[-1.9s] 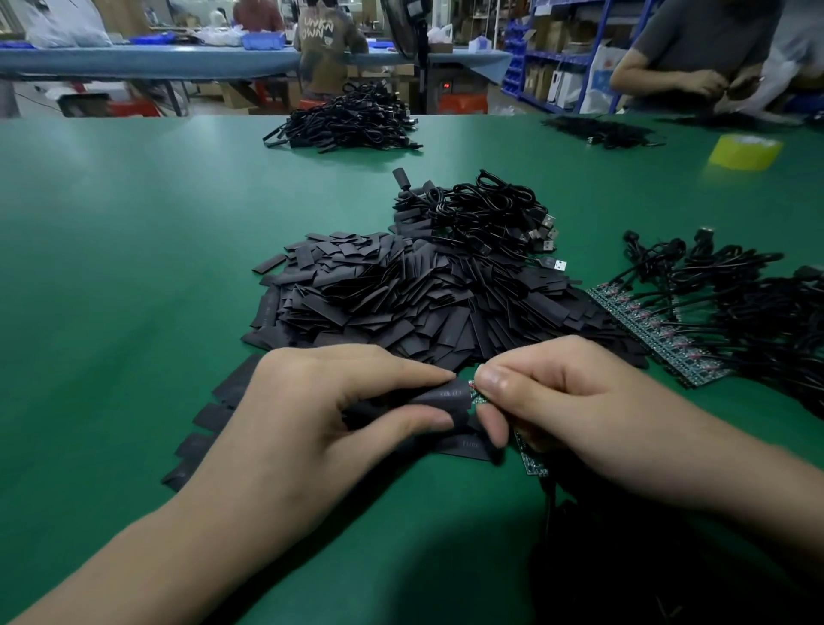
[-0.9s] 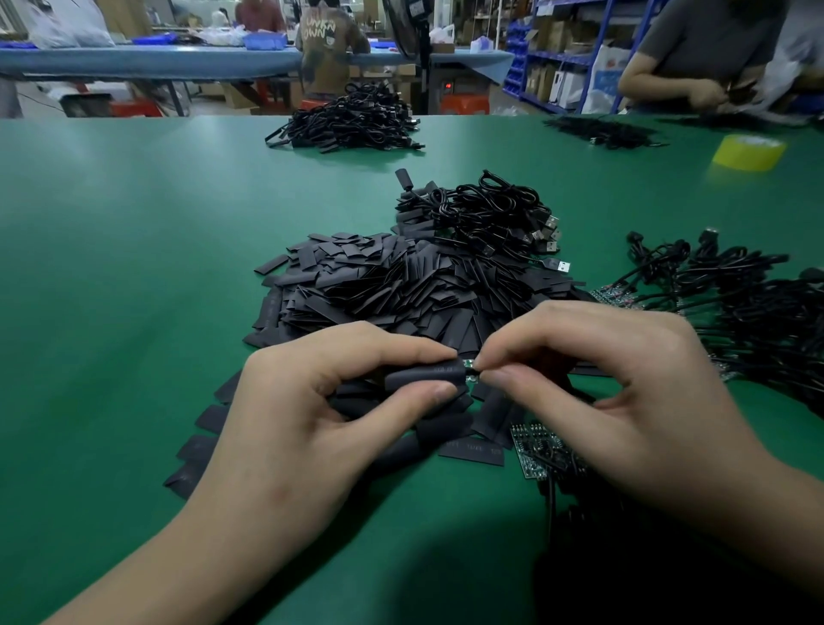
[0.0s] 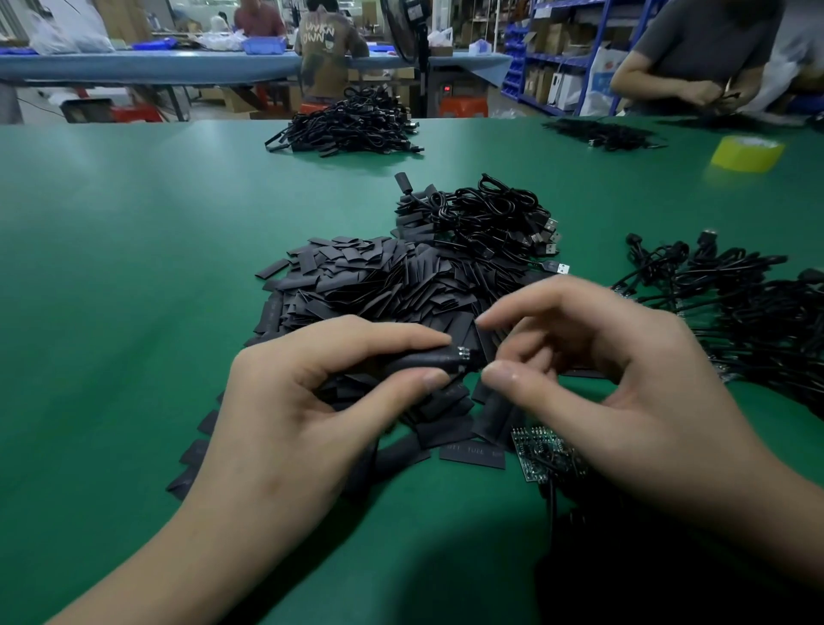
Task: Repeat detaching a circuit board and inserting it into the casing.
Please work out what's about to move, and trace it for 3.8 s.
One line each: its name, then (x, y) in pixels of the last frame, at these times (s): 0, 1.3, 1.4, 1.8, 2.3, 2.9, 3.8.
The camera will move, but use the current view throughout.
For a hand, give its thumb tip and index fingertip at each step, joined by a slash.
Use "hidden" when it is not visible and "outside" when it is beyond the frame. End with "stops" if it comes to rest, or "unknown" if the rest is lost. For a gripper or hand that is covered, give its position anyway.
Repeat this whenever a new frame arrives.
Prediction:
black cable with small circuit board: (463, 354) (467, 390) (469, 390) (463, 383) (495, 265) (463, 207) hidden
flat black sleeve casing: (424, 360) (446, 349) (448, 351) (435, 335) (414, 210) (405, 187) (405, 187)
green circuit board strip with black cables: (546, 454) (546, 454) (546, 454) (546, 454) (546, 454) (546, 454) (558, 419)
black cable with small circuit board: hidden hidden hidden hidden (521, 456) (521, 456) (507, 418)
left hand: (439, 377)/(446, 340) (462, 393)/(442, 305) (459, 395)/(444, 306) (448, 375)/(426, 291) (395, 329)/(346, 245) (498, 456)/(488, 437) (494, 433)/(499, 423)
right hand: (490, 375)/(485, 350) (476, 383)/(466, 372) (479, 380)/(469, 371) (476, 379)/(469, 380) (528, 309)/(523, 319) (449, 164)/(452, 162) (515, 423)/(530, 389)

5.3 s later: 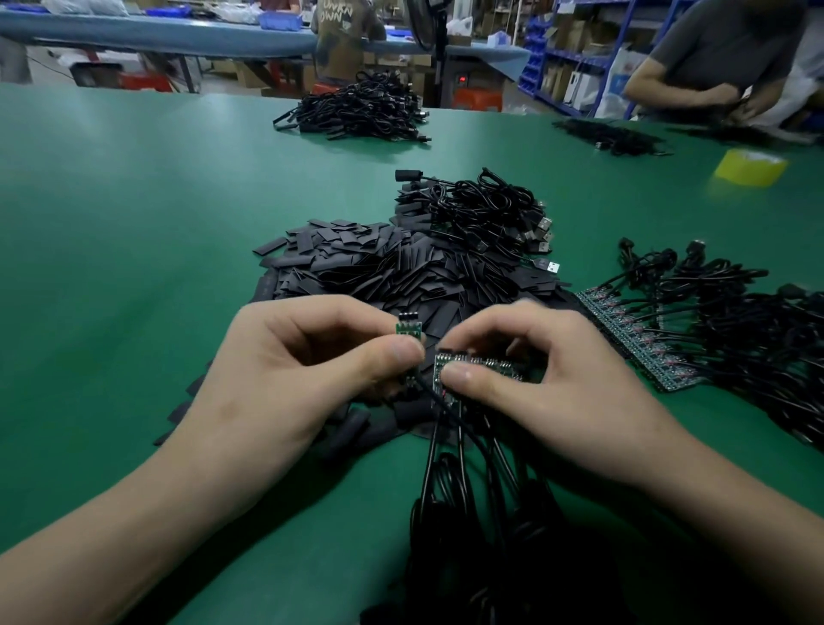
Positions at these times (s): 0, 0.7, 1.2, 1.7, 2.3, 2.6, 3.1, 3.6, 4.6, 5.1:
green circuit board strip with black cables: (484, 375) (489, 429) stops
black cable with small circuit board: (409, 332) (598, 205) (756, 256) (451, 365) (460, 354) (456, 347) (452, 370) (448, 379) (450, 365) (453, 356)
flat black sleeve casing: hidden hidden hidden hidden (413, 379) (407, 355) (408, 361) (406, 377) (408, 365) (410, 354)
left hand: (433, 356)/(417, 351) (483, 520)/(480, 524) (534, 576)/(545, 543) (380, 398)/(381, 379) (445, 400)/(443, 371) (417, 373)/(412, 342) (414, 375)/(416, 348) (417, 389)/(421, 362) (420, 380)/(425, 349) (424, 365)/(437, 342)
right hand: (444, 363)/(446, 359) (580, 248)/(552, 247) (788, 71)/(725, 128) (454, 372)/(469, 394) (439, 383)/(446, 399) (472, 338)/(459, 399) (460, 355)/(480, 419) (458, 370)/(472, 419) (468, 363)/(465, 365) (475, 348)/(472, 351)

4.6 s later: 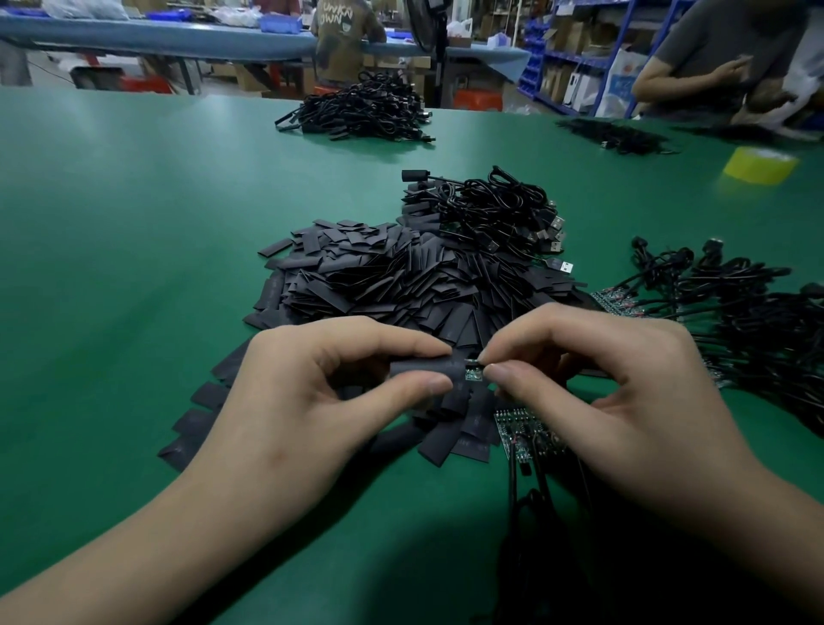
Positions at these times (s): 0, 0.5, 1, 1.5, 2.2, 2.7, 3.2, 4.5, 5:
green circuit board strip with black cables: (529, 434) (529, 434) (529, 434) (529, 434) (529, 434) (529, 434) (529, 434) (499, 381) (494, 391)
black cable with small circuit board: (472, 371) (479, 361) (478, 350) (467, 357) (467, 361) (455, 349) (508, 124) (461, 183) hidden
flat black sleeve casing: (427, 371) (432, 360) (433, 353) (434, 320) (431, 319) (374, 276) (444, 110) (409, 173) (409, 173)
black cable with small circuit board: hidden hidden hidden hidden hidden hidden (491, 426) (454, 388) (450, 395)
left hand: (441, 388)/(445, 354) (446, 372)/(459, 347) (442, 365)/(456, 327) (474, 376)/(437, 263) (464, 370)/(439, 271) (421, 334)/(381, 220) (494, 439)/(451, 261) (475, 385)/(452, 404) (455, 393)/(447, 424)
right hand: (491, 368)/(488, 371) (499, 354)/(496, 356) (492, 369)/(492, 369) (479, 365)/(483, 356) (474, 387)/(467, 382) (485, 394)/(480, 384) (520, 139)/(531, 138) (466, 397)/(473, 370) (471, 397)/(464, 399)

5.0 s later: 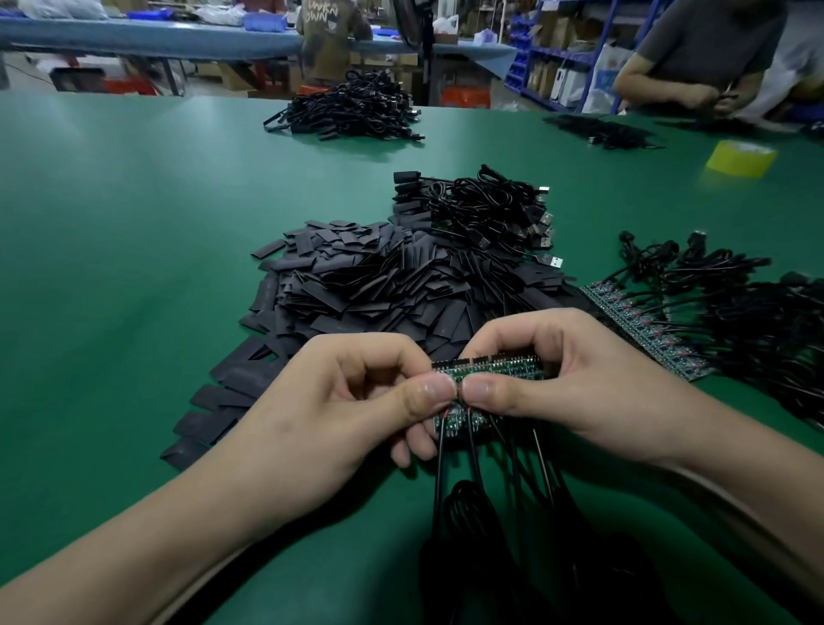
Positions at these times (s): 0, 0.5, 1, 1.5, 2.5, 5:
green circuit board strip with black cables: (488, 385) (481, 392) (467, 424) stops
black cable with small circuit board: (445, 390) (441, 395) (421, 338) (665, 102) (477, 313) (471, 380)
flat black sleeve casing: hidden hidden hidden hidden (428, 361) (435, 385)
left hand: (451, 389)/(443, 419) (447, 393)/(440, 426) (457, 356)/(429, 373) (443, 411)/(409, 248) (423, 361)/(423, 359) (466, 399)/(466, 369)
right hand: (466, 392)/(459, 395) (461, 403)/(457, 400) (453, 384)/(450, 365) (688, 113)/(638, 176) (467, 348)/(485, 369) (468, 367)/(503, 433)

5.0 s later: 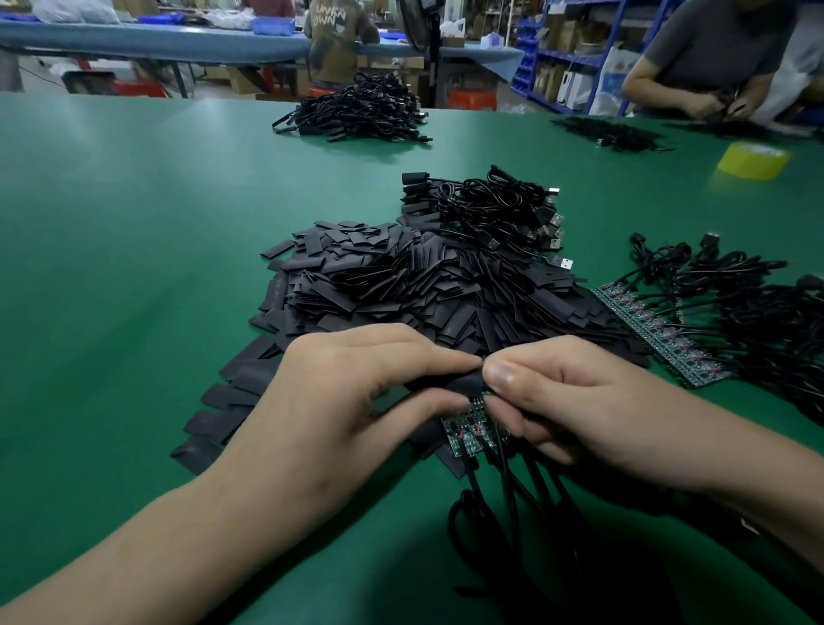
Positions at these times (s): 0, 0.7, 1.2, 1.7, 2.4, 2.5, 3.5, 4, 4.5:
black cable with small circuit board: (485, 380) (481, 358) (487, 359) (485, 369) (478, 336) (478, 342) (475, 378) (477, 385) (487, 352)
flat black sleeve casing: (448, 385) (440, 360) (447, 361) (446, 372) (450, 335) (450, 340) (444, 373) (440, 380) (462, 361)
left hand: (479, 399)/(479, 370) (458, 374)/(469, 342) (466, 372)/(475, 340) (473, 385)/(478, 349) (432, 331)/(443, 309) (431, 333)/(443, 317) (448, 380)/(460, 344) (454, 389)/(463, 357) (462, 374)/(474, 352)
right hand: (481, 367)/(517, 434) (488, 355)/(508, 405) (492, 366)/(517, 409) (489, 375)/(510, 423) (494, 352)/(490, 369) (496, 348)/(488, 354) (487, 367)/(477, 369) (484, 377)/(473, 370) (488, 359)/(484, 369)

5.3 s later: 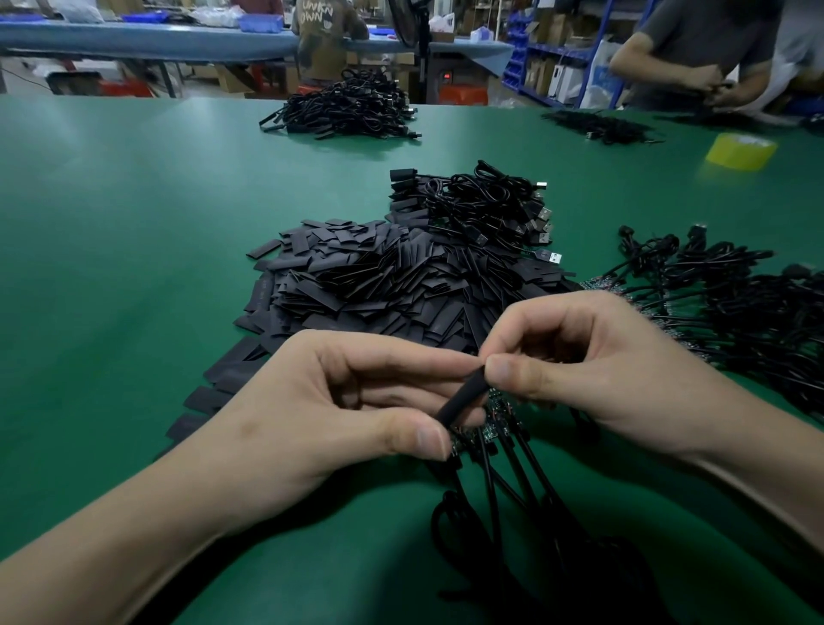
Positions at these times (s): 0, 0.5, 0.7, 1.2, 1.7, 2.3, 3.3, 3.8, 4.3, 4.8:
black cable with small circuit board: (485, 372) (487, 375) (489, 369) (488, 374) (497, 339) (474, 370) (470, 390) (476, 414) (475, 415) (454, 370)
flat black sleeve casing: (461, 398) (460, 402) (460, 400) (464, 409) (464, 364) (426, 371) (428, 383) (438, 401) (436, 402) (434, 327)
left hand: (453, 473)/(483, 361) (455, 438)/(488, 359) (451, 438)/(489, 357) (448, 447)/(490, 363) (442, 427)/(456, 343) (457, 395)/(460, 360) (452, 398)/(465, 379) (451, 415)/(471, 399) (460, 418)/(467, 401) (448, 370)/(426, 298)
right hand: (483, 377)/(485, 386) (488, 385)/(488, 391) (491, 377)/(489, 390) (496, 376)/(494, 390) (503, 341)/(503, 351) (477, 370)/(467, 340) (473, 395)/(470, 379) (474, 389)/(466, 387) (504, 416)/(499, 418) (457, 380)/(469, 360)

